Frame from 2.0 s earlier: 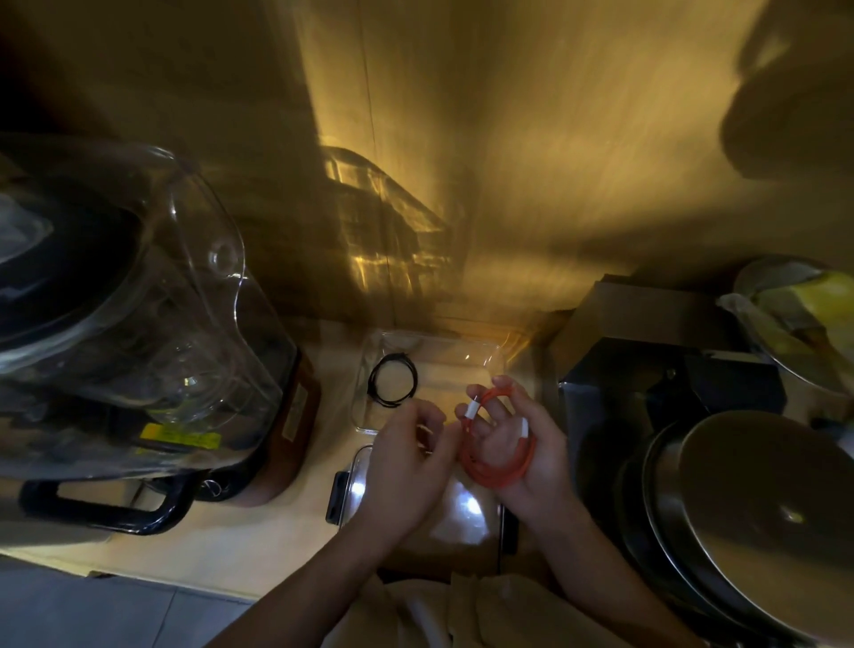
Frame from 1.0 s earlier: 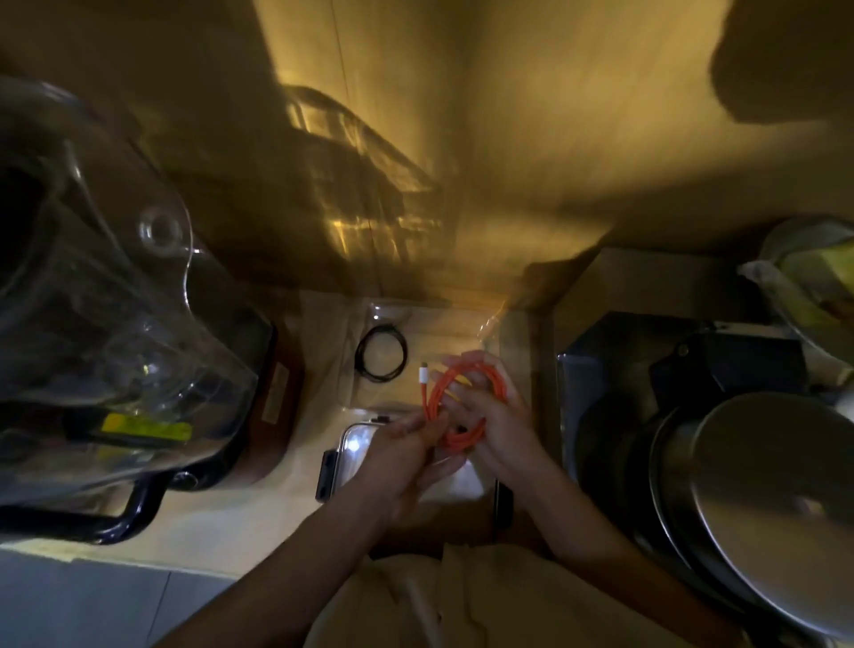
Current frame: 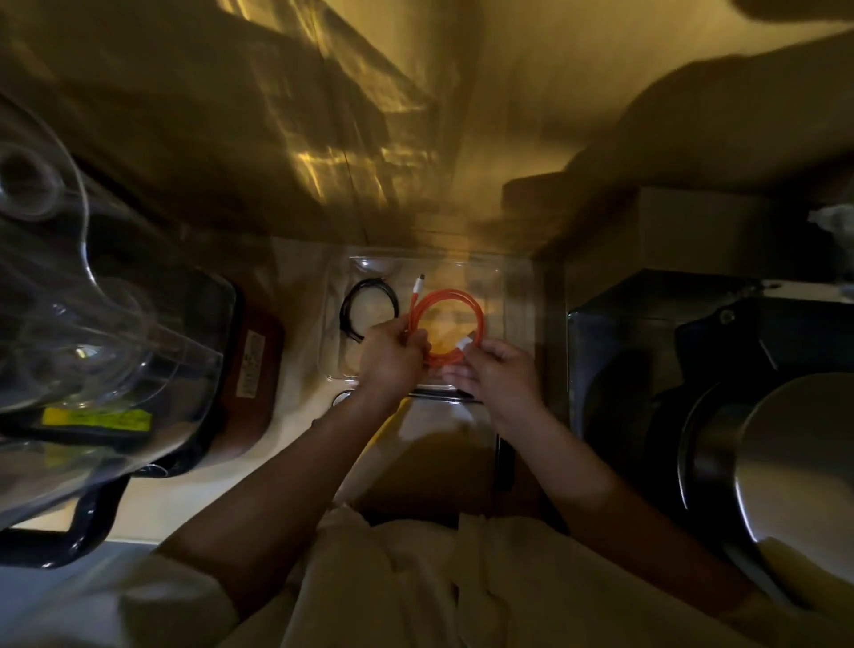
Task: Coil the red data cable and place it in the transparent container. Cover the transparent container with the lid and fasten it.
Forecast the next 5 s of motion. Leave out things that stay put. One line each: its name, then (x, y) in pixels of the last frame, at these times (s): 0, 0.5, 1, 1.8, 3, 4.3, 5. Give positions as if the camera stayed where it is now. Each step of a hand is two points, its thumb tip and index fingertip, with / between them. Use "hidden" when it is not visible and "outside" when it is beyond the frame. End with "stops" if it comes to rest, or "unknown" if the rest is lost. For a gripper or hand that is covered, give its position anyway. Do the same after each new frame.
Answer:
red data cable: (446, 325) (442, 321) (446, 310) (452, 310) (456, 310) (450, 326) (450, 326)
left hand: (420, 331)/(426, 337) (416, 338)/(428, 330) (431, 319)/(431, 333) (419, 308)/(420, 326) (413, 335)/(421, 333) (369, 482)/(372, 451) (341, 499)/(327, 455)
right hand: (464, 346)/(458, 343) (457, 340)/(451, 334) (458, 323)/(452, 315) (448, 317)/(465, 307) (450, 345)/(447, 333) (462, 487)/(470, 440) (456, 521)/(476, 501)

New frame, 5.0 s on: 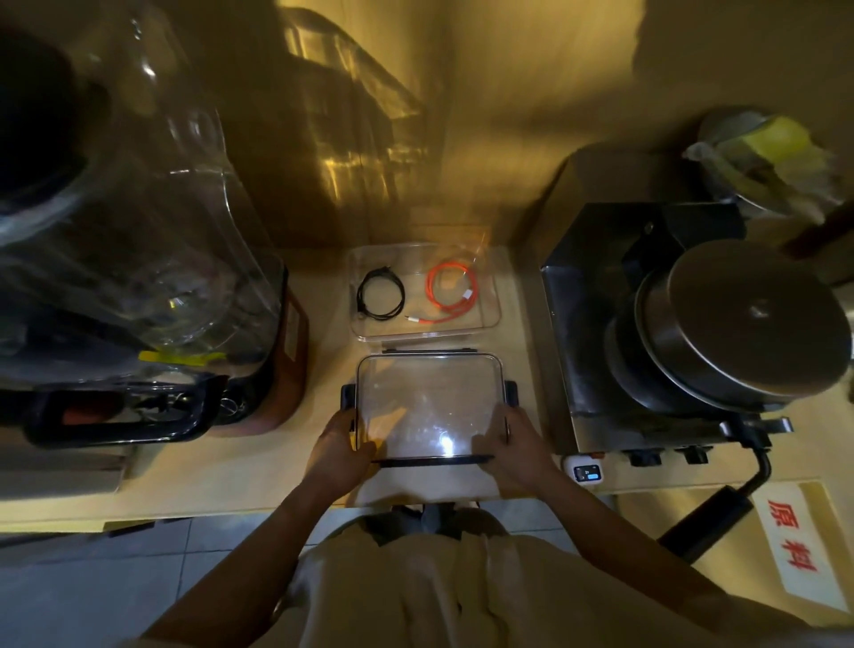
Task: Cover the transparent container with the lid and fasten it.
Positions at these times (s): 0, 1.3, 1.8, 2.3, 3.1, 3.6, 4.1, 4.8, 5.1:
transparent lid with black latches: (430, 408) (434, 428) (452, 393) (460, 366) (470, 330) (460, 308) (440, 322) (428, 306) (424, 292)
left hand: (377, 444)/(358, 413) (380, 456)/(354, 418) (408, 461)/(358, 373) (422, 443)/(354, 335) (387, 354)/(357, 293) (322, 306)/(337, 294) (317, 302)/(317, 287) (341, 323)/(320, 283) (345, 292)/(328, 272)
right hand: (480, 445)/(493, 431) (499, 447)/(517, 423) (528, 410)/(546, 389) (543, 397)/(561, 374) (570, 337)/(582, 317) (598, 322)/(570, 307) (559, 314)/(540, 314) (522, 298)/(518, 278) (507, 277)/(501, 259)

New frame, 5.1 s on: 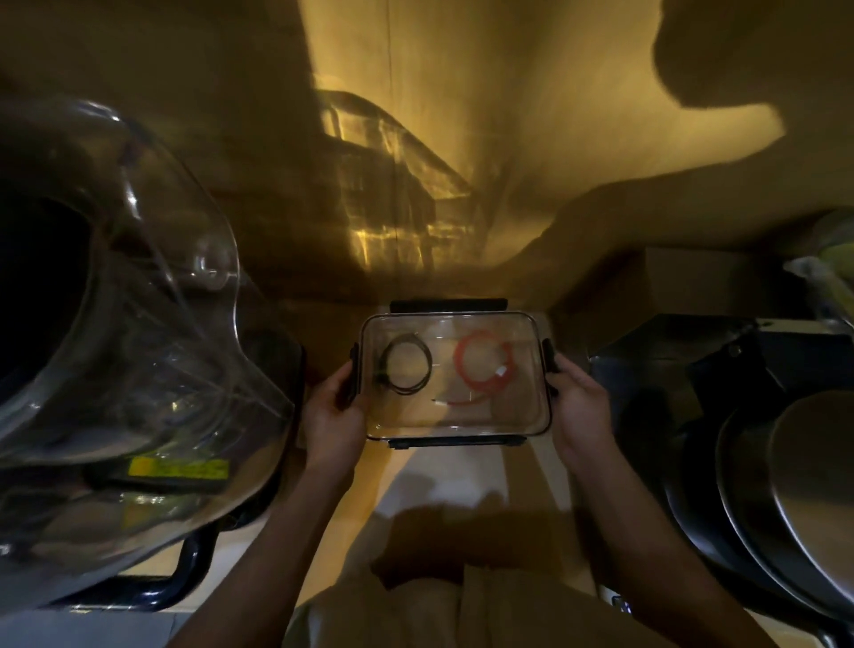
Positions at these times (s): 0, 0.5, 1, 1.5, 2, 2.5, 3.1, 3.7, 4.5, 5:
transparent lid with black latches: (454, 375) (452, 364) (454, 369) (455, 369) (464, 427) (465, 436) (464, 439) stops
transparent container: (450, 370) (450, 370) (450, 370) (454, 372) (464, 426) (465, 435) stops
left hand: (367, 385)/(350, 357) (376, 368)/(370, 349) (370, 364)/(366, 357) (374, 372)/(363, 359) (384, 429)/(379, 442) (385, 441)/(375, 445) (383, 443)/(358, 414) (430, 488)/(377, 410) (435, 490)/(388, 407) (456, 515)/(454, 438)
right hand: (552, 378)/(546, 353) (529, 369)/(527, 340) (533, 375)/(531, 350) (534, 388)/(528, 365) (548, 442)/(537, 426) (553, 454)/(539, 447) (544, 455)/(560, 434) (493, 481)/(554, 435) (487, 478)/(556, 424) (460, 517)/(483, 434)

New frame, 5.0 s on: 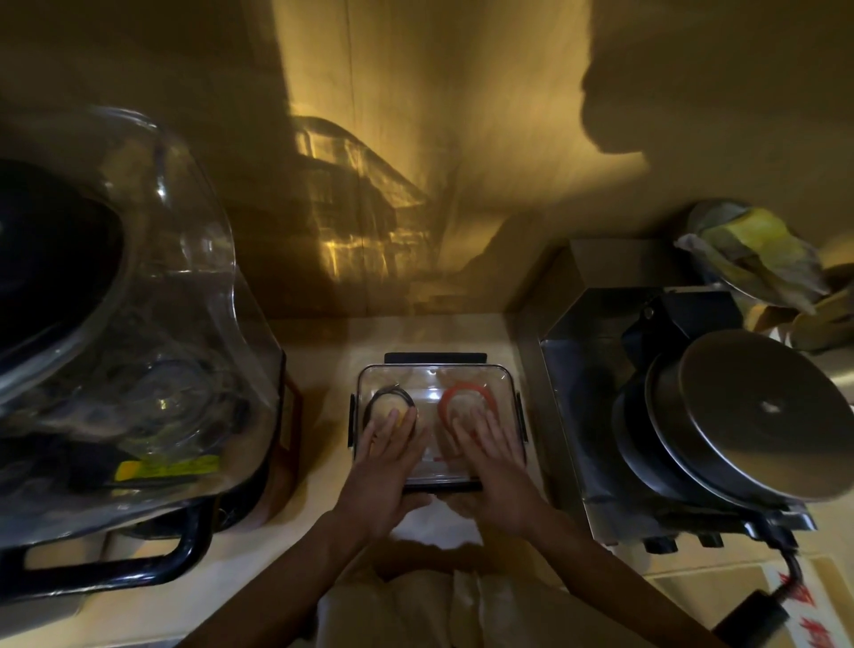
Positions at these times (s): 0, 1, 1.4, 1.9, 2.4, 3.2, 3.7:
transparent lid with black latches: (436, 425) (437, 422) (437, 422) (438, 421) (437, 418) (431, 377) (429, 344)
transparent container: (436, 426) (436, 426) (436, 426) (436, 426) (436, 421) (430, 381) (428, 348)
left hand: (439, 491)/(430, 420) (431, 403)/(413, 360) (434, 393)/(412, 351) (429, 390)/(408, 348) (429, 467)/(418, 414) (405, 457)/(415, 407) (408, 419)/(412, 371)
right hand: (443, 496)/(456, 414) (448, 403)/(462, 356) (440, 387)/(453, 351) (449, 387)/(457, 348) (457, 461)/(467, 405) (471, 453)/(465, 395) (470, 416)/(458, 362)

